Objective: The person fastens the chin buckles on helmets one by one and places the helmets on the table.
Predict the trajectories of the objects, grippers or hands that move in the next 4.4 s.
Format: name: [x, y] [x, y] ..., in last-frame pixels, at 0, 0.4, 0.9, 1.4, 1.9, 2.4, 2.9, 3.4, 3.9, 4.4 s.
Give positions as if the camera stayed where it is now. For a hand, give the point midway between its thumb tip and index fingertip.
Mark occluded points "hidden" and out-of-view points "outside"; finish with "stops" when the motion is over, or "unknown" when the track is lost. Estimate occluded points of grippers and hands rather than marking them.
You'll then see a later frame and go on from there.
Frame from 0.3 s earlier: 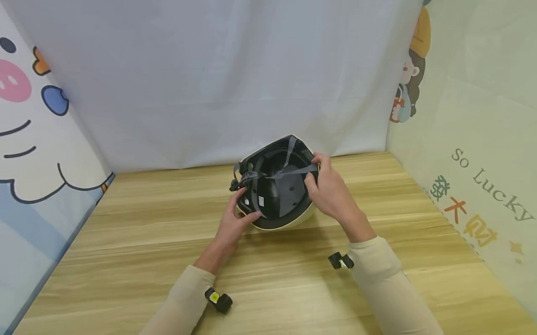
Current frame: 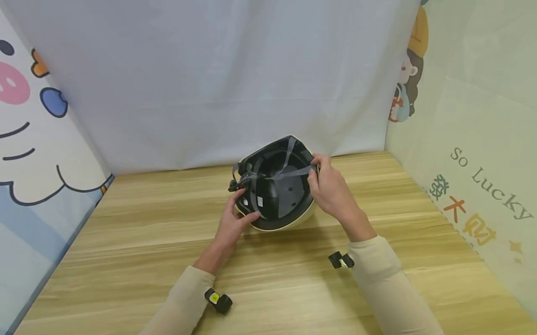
right hand: [306, 166] [307, 167] [308, 167] [306, 168] [304, 169] [311, 172] [306, 170] [298, 178] [294, 183] [286, 186]

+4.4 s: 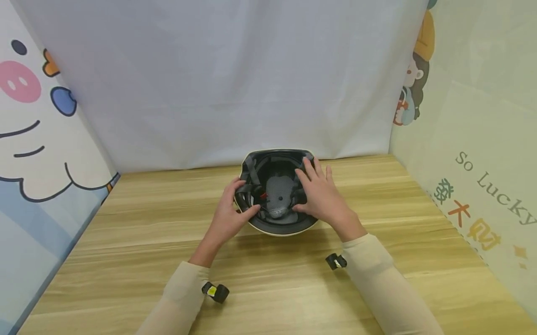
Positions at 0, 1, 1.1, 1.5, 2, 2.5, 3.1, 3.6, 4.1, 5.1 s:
left hand: [250, 192] [246, 189] [247, 189] [247, 187] [247, 185] [253, 186] [259, 187] stops
right hand: [290, 187] [276, 216] [274, 215] [272, 206] [271, 200] [268, 208] [274, 198] [273, 179] stops

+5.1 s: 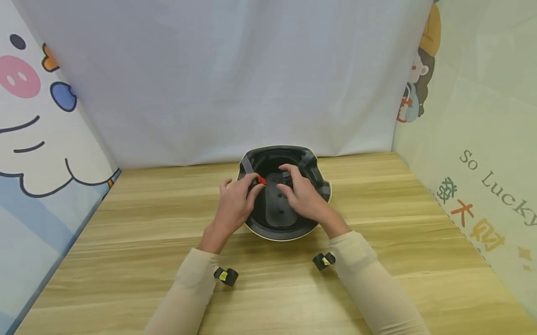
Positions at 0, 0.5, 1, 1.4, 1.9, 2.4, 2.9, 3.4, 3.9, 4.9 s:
right hand: [275, 177] [272, 185] [271, 185] [271, 186] [270, 182] [268, 183] [264, 185] [266, 182] [276, 184] [265, 188]

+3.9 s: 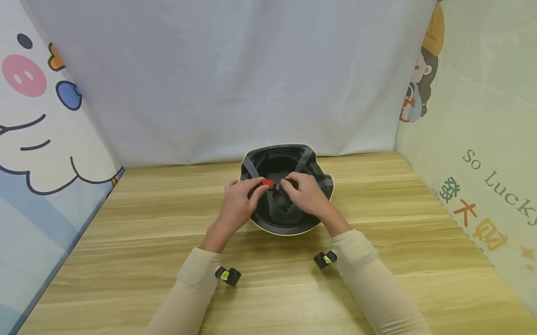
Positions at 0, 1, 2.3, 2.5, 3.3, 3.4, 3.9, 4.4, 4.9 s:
left hand: [265, 183] [264, 182] [250, 172] [251, 174] [247, 176] [247, 176] [245, 177] [246, 175] [253, 174]
right hand: [278, 182] [267, 187] [273, 186] [274, 192] [283, 176] [284, 176] [290, 175] [297, 178] [300, 179]

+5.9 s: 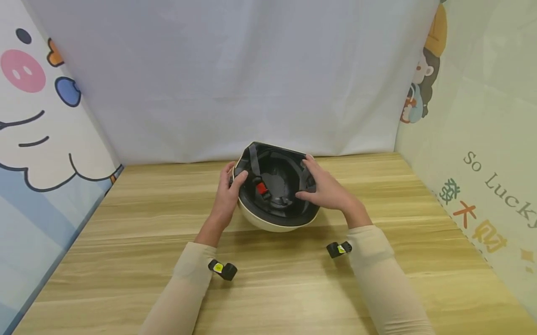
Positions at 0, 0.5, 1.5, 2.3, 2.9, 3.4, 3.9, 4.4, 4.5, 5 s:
right hand: [295, 176] [301, 171] [300, 183] [291, 190] [289, 192] [288, 194] [289, 195] stops

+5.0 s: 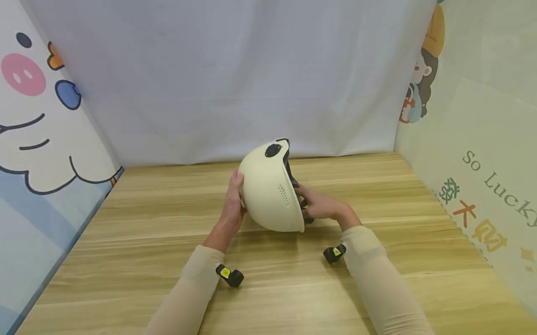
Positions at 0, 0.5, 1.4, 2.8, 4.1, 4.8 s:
right hand: [286, 199] [285, 201] [282, 202] [277, 156] stops

